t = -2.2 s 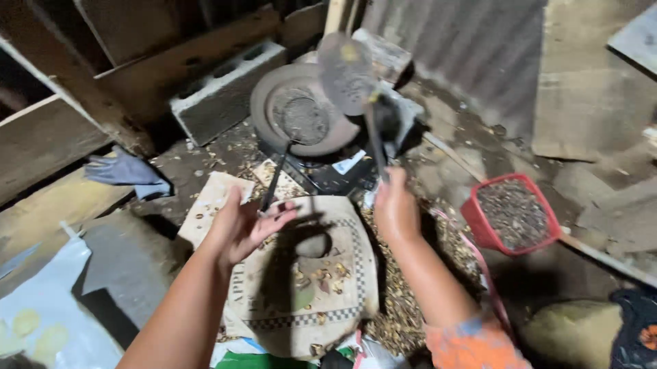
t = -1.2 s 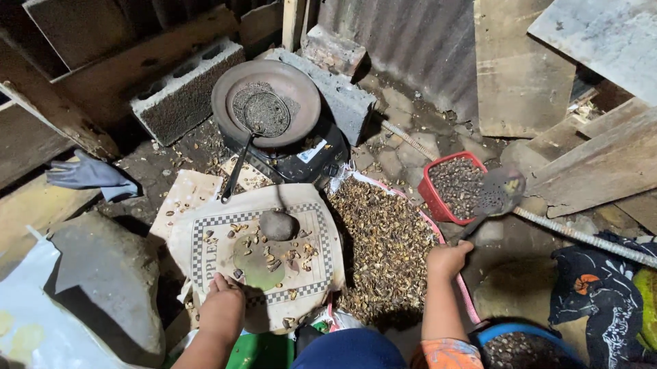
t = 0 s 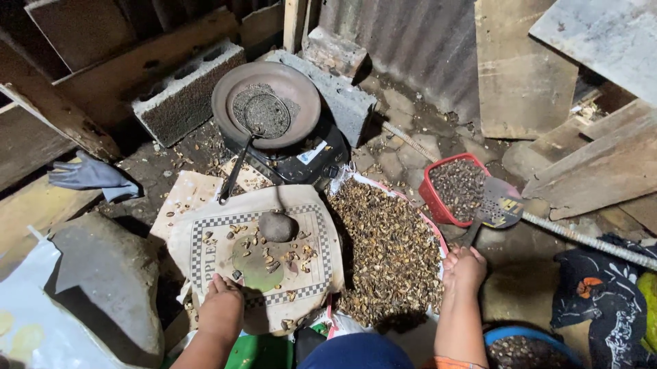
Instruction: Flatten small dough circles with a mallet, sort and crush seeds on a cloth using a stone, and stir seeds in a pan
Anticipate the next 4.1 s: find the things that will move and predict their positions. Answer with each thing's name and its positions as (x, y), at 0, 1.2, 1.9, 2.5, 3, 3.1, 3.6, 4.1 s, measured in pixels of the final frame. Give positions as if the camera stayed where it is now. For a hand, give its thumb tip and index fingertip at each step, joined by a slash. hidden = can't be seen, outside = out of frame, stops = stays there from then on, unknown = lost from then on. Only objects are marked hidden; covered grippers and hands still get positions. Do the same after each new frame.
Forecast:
perforated metal spatula: (489, 211) (479, 191) (344, 101) (284, 122) (290, 102) (285, 105) (310, 97) (485, 188)
wire strainer ladle: (256, 132) (256, 132) (248, 117) (231, 86) (226, 87) (227, 88) (228, 99) (260, 126)
left hand: (234, 298)/(223, 280) (208, 178)/(234, 185) (219, 161)/(235, 169) (190, 132)/(207, 144) (178, 132)/(195, 145) (179, 132)/(196, 145) (187, 143)/(207, 154) (234, 172)/(251, 179)
right hand: (463, 249)/(463, 247) (471, 248)/(474, 244) (356, 146)/(361, 139) (311, 150)/(313, 145) (313, 152)/(313, 143) (306, 154)/(305, 144) (321, 148)/(323, 141) (443, 201)/(444, 206)

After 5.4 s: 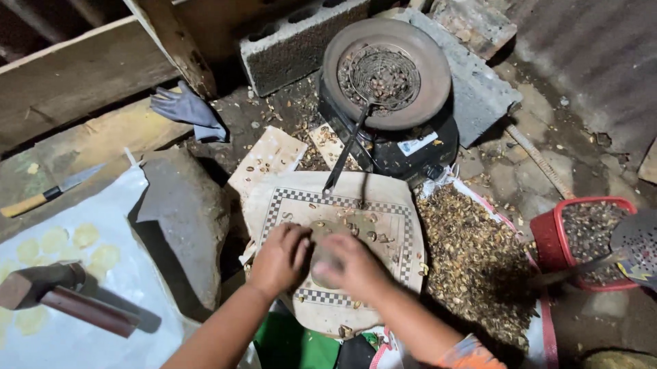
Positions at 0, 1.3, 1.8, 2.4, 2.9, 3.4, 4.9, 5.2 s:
wire strainer ladle: (372, 104) (388, 97) (382, 107) stops
round grey stone: (326, 266) (337, 269) (337, 269) (337, 269) (342, 276) (396, 261) (344, 221) (341, 232)
left hand: (305, 244)/(306, 231) (308, 212)/(313, 218) (287, 202)/(294, 194) (295, 146)/(311, 143) (323, 227)/(329, 227) (342, 251)/(339, 243) (310, 239)/(311, 229) (313, 239)/(312, 232)
right hand: (327, 257)/(327, 249) (445, 168)/(437, 152) (370, 78)/(386, 64) (378, 91)/(373, 89) (336, 293)/(323, 264) (385, 275)/(389, 248) (330, 236)/(336, 210) (329, 245)/(330, 219)

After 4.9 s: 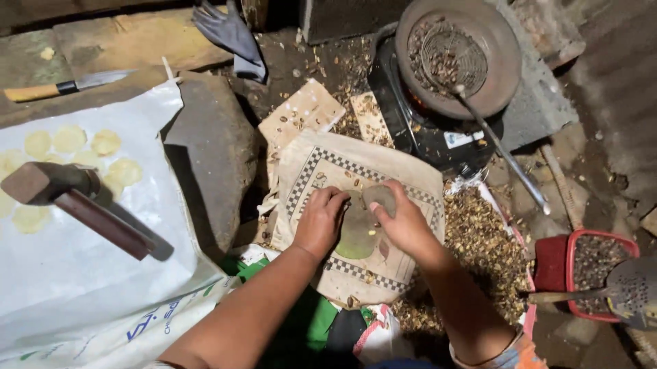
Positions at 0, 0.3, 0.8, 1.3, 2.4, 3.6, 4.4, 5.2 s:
round grey stone: (379, 200) (376, 209) (360, 210) (362, 201) (411, 201) stops
mallet with dark red handle: (74, 201) (74, 201) (74, 201) (74, 201) (74, 201) (74, 201) (141, 163) (164, 134)
left hand: (344, 209)/(348, 199) (347, 210)/(347, 203) (338, 217)/(341, 205) (339, 208)/(338, 201) (338, 212)/(338, 207) (329, 220)/(341, 223) (20, 165)/(34, 151) (90, 161)/(67, 142)
right hand: (369, 211)/(378, 188) (368, 220)/(373, 195) (361, 222)/(362, 194) (356, 215)/(360, 190) (370, 227)/(372, 221) (344, 240)/(342, 222) (82, 199)/(111, 184) (102, 152)/(147, 141)

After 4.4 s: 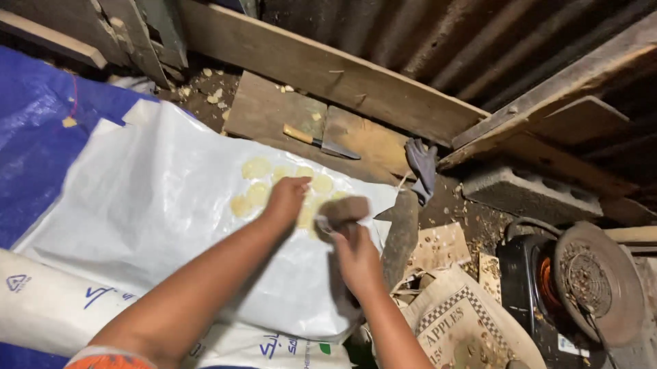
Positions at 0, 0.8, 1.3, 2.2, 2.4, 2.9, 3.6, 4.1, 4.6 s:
mallet with dark red handle: (344, 218) (368, 203) (374, 204) (370, 202) (385, 198) (387, 206) (405, 184) (395, 200) (409, 179)
left hand: (302, 188)/(309, 182) (330, 205)/(329, 187) (333, 205)/(331, 203) (306, 201)/(305, 189) (305, 204)/(300, 190) (342, 194)/(345, 196) (307, 197)/(308, 192) (284, 175)/(292, 173) (306, 191)/(304, 186)
right hand: (338, 237)/(346, 233) (362, 214)/(381, 218) (366, 215)/(383, 220) (360, 209)/(375, 219) (369, 207)/(387, 212) (377, 213)/(388, 220) (393, 193)/(403, 208) (384, 210)/(401, 215) (398, 191)/(408, 201)

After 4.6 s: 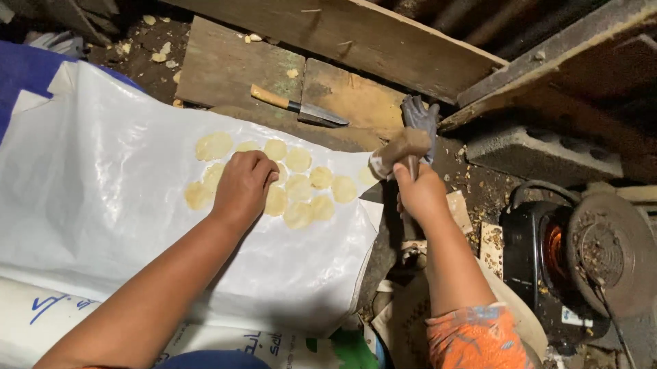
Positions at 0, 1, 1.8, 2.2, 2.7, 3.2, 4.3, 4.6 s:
wire strainer ladle: (597, 279) (597, 279) (597, 279) (597, 279) (597, 279) (615, 298) outside outside
mallet with dark red handle: (404, 158) (400, 168) (343, 183) (327, 211) stops
left hand: (279, 178)/(276, 172) (285, 231)/(279, 203) (271, 224)/(259, 184) outside outside (504, 343)/(502, 334) outside outside/(508, 368)
right hand: (391, 174)/(404, 183) (391, 183)/(400, 195) (330, 203)/(352, 204) (343, 247)/(362, 232) outside outside outside outside

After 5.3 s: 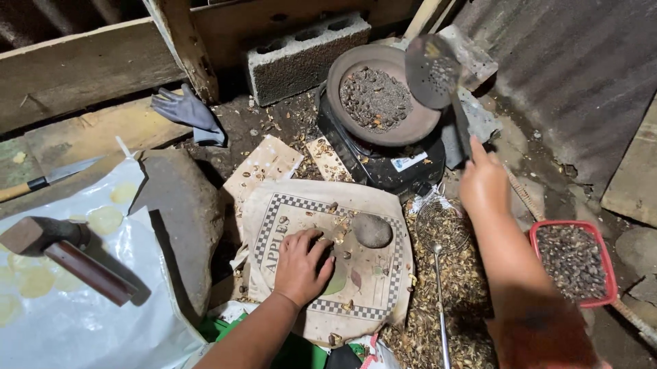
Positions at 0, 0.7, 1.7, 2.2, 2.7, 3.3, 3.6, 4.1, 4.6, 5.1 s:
perforated metal spatula: (443, 90) (416, 112) (408, 93) (395, 114) stops
round grey stone: (372, 231) (372, 231) (372, 231) (367, 230) (356, 253) (355, 256) (358, 239) (350, 235) stops
left hand: (332, 259)/(328, 242) (330, 258)/(327, 238) (329, 257)/(327, 241) (330, 255)/(328, 247) (322, 250)/(323, 238) (324, 246)/(321, 240) (325, 247)/(320, 239) (313, 245)/(317, 234) (322, 243)/(316, 238) (310, 242)/(308, 235)
right hand: (473, 167)/(475, 139) (455, 160)/(451, 147) (440, 164)/(442, 144) (369, 229)/(366, 197) (343, 262)/(348, 237) (343, 259)/(352, 242) (344, 242)/(354, 224) (331, 238)/(341, 224) (337, 239)/(346, 220) (331, 234)/(344, 220)

